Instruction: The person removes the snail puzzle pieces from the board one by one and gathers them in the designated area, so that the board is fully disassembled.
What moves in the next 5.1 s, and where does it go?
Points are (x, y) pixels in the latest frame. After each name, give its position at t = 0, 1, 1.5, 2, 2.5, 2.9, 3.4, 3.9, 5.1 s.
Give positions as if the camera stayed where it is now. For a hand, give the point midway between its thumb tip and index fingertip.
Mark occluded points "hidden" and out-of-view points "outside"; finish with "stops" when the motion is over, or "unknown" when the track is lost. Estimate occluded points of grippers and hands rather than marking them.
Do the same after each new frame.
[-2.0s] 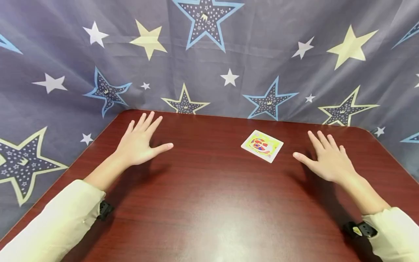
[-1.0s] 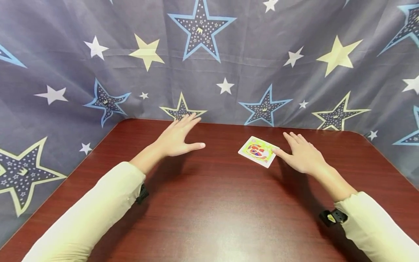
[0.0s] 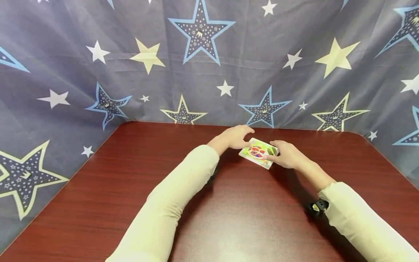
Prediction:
snail puzzle board: (259, 153) (258, 153) (254, 159) (245, 171) (237, 189) (235, 189) stops
left hand: (248, 138) (245, 152) (240, 159) (231, 171) (220, 193) (218, 193) (217, 194) (218, 189) (218, 179)
right hand: (263, 150) (260, 158) (256, 164) (250, 175) (243, 195) (240, 193) (239, 197) (227, 196) (230, 194)

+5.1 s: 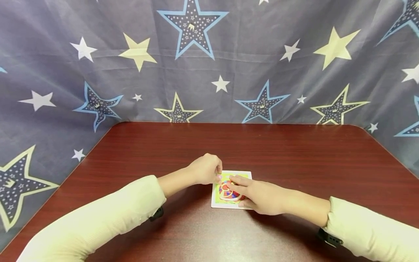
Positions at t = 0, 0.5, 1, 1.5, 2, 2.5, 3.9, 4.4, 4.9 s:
yellow-green and pink corner puzzle piece: (220, 178) (220, 178) (220, 178) (220, 178) (221, 178) (221, 178) (221, 177) (201, 169) (176, 164)
left hand: (216, 178) (216, 177) (217, 178) (217, 177) (216, 176) (216, 175) (216, 173) (195, 166) (173, 161)

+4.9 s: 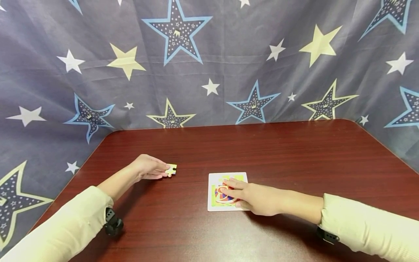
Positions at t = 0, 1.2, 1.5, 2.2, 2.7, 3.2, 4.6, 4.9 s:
left hand: (167, 167) (160, 167) (159, 168) (159, 168) (160, 165) (195, 170) (219, 179) (219, 178)

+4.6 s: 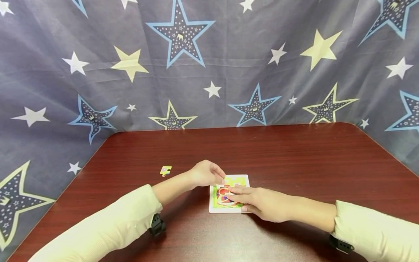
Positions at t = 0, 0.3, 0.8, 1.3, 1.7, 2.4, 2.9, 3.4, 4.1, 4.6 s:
yellow-green edge puzzle piece with two tabs: (229, 181) (229, 181) (229, 181) (229, 180) (229, 180) (228, 180) (212, 174) (193, 166) (187, 168) (186, 169)
left hand: (220, 181) (221, 180) (221, 179) (221, 178) (222, 179) (220, 177) (203, 171) (186, 164) (179, 166) (179, 169)

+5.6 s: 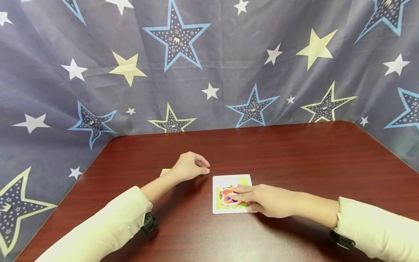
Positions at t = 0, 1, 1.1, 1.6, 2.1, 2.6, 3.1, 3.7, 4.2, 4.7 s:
left hand: (205, 169) (234, 182) (236, 183) (238, 183) (238, 180) (238, 177) (237, 178) (235, 179) (237, 178) (239, 177)

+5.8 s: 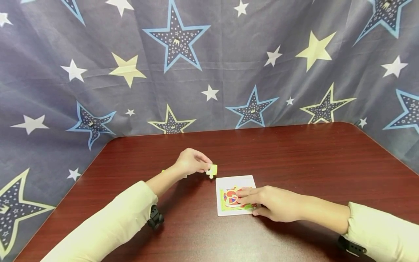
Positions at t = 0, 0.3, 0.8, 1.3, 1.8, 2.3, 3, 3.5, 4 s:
yellow-green corner puzzle piece: (212, 170) (202, 172) stops
left hand: (208, 165) (197, 168) (196, 169) (195, 171) (196, 170) (215, 182) (225, 191) stops

